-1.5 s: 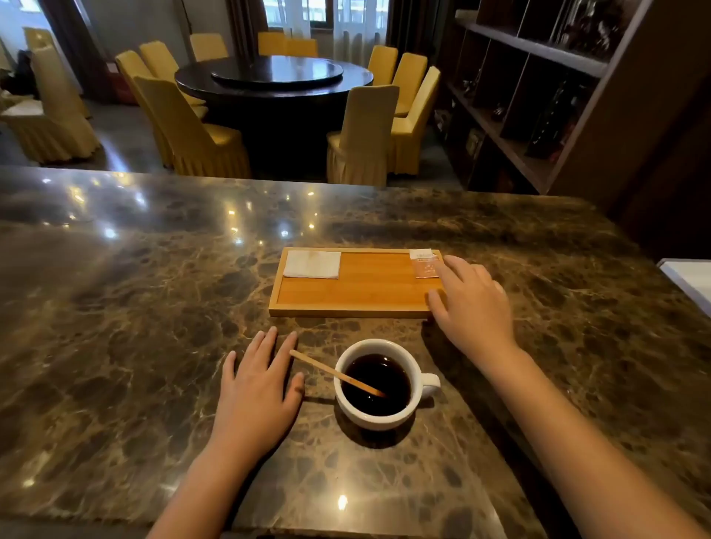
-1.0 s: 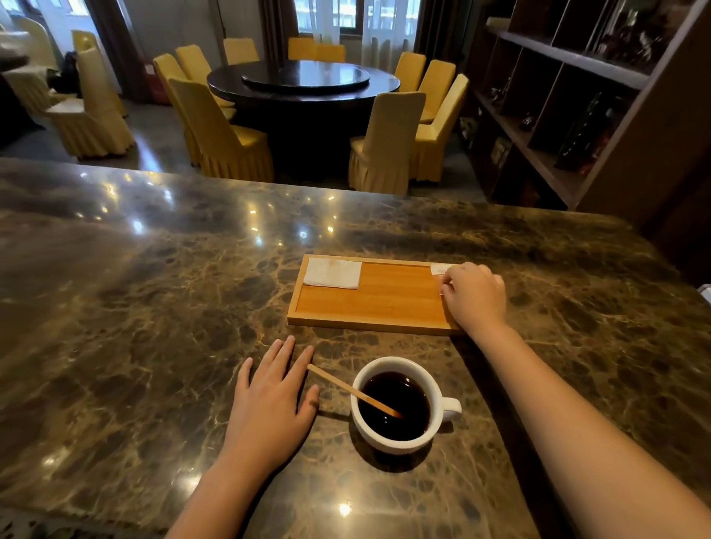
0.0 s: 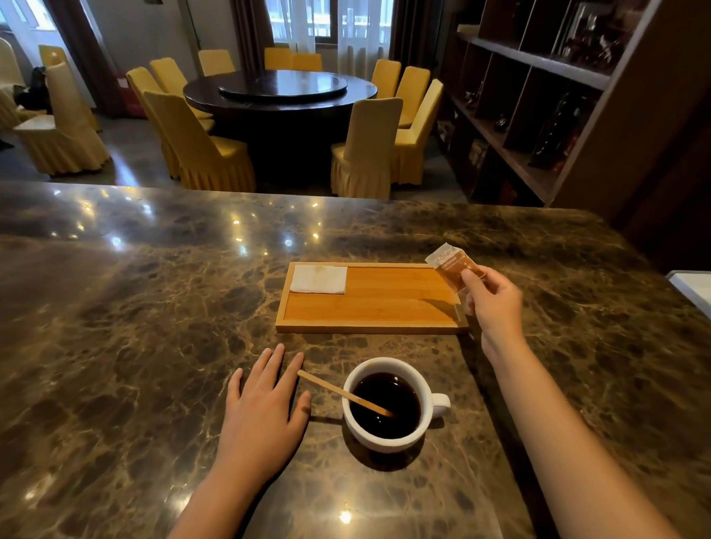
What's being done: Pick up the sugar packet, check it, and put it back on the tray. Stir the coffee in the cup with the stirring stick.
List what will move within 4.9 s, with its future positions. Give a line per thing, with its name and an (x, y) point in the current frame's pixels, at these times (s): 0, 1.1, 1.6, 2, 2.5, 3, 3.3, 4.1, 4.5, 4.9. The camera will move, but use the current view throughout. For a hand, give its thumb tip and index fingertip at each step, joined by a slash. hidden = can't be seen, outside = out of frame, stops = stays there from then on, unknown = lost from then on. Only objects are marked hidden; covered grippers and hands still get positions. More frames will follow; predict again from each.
orange and white sugar packet: (453, 267) (435, 329) (405, 356) (416, 344) (465, 297) (468, 269) (429, 271) (429, 273) (427, 272) (428, 284)
right hand: (467, 272)/(459, 269) (440, 335)/(442, 313) (410, 360)/(408, 328) (430, 347)/(432, 318) (478, 330)/(457, 304) (466, 281)/(469, 289) (437, 289)/(435, 289) (426, 300)/(423, 282) (423, 298)/(419, 282) (354, 351)/(351, 325)

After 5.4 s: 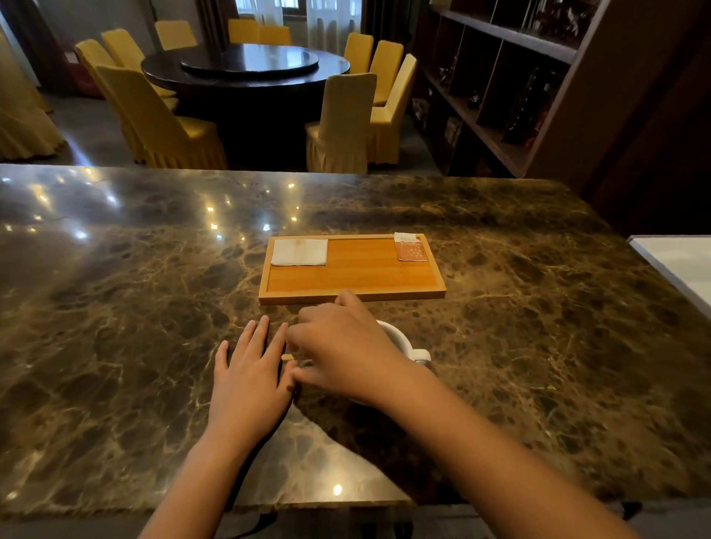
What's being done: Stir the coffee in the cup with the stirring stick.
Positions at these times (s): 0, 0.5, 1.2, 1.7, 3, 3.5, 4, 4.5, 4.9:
wooden stirring stick: (288, 358) (412, 324) (387, 335) (415, 358) (389, 345) (425, 356) (404, 347) (397, 358) (423, 357)
right hand: (284, 353)/(292, 347) (407, 303)/(398, 307) (405, 324)/(394, 318) (428, 345)/(414, 349) (410, 338)/(393, 336) (434, 343)/(423, 351) (420, 344)/(405, 343) (414, 353)/(395, 350) (435, 352)/(417, 353)

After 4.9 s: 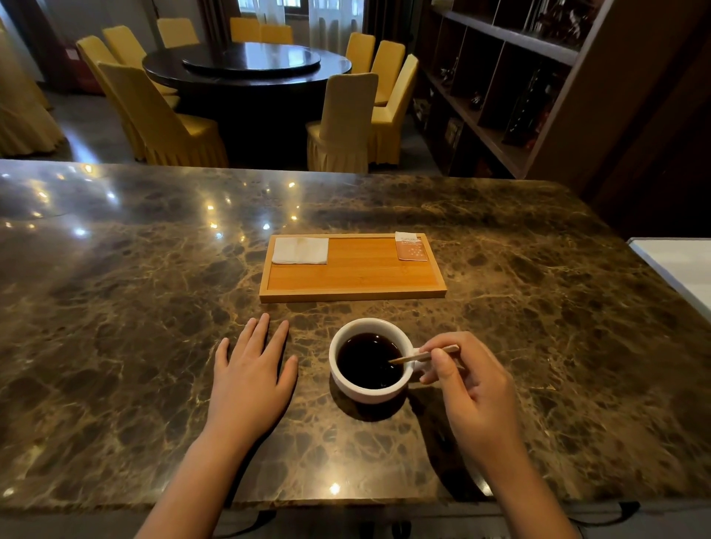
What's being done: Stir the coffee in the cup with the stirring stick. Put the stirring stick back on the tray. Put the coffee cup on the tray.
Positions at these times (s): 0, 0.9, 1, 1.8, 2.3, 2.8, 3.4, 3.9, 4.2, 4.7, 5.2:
wooden stirring stick: (423, 356) (437, 300) (423, 280) (334, 272) (296, 269) stops
white coffee cup: (371, 361) (371, 361) (371, 361) (371, 361) (371, 361) (371, 361) (370, 360) (373, 361) (372, 362) (371, 356) (382, 269)
right hand: (436, 351)/(418, 351) (465, 267)/(452, 272) (459, 255)/(445, 255) (307, 259)/(295, 249) (300, 296)/(298, 284) (326, 283)/(319, 263) (359, 397)/(362, 303) (394, 397)/(398, 323) (407, 378)/(403, 359) (410, 358)/(407, 368) (423, 271)/(416, 281)

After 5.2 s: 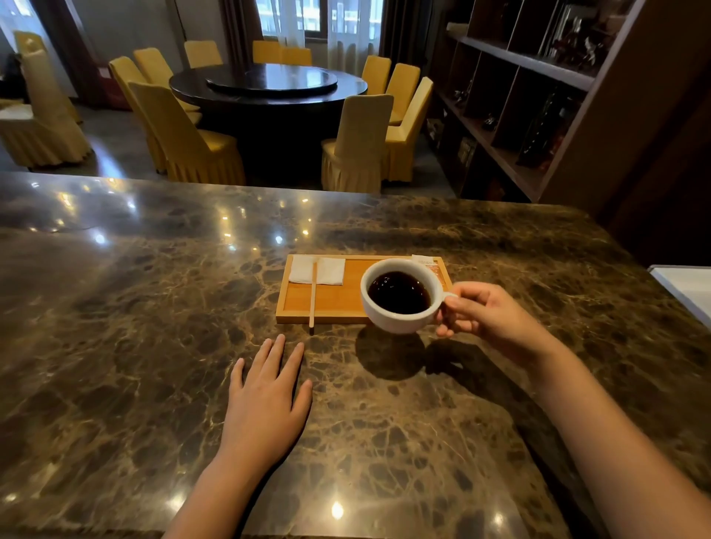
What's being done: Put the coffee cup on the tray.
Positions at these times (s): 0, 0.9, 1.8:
white coffee cup: (401, 296) (380, 272) (383, 272)
right hand: (443, 301)/(436, 310) (411, 270)/(408, 277) (412, 267)/(405, 273)

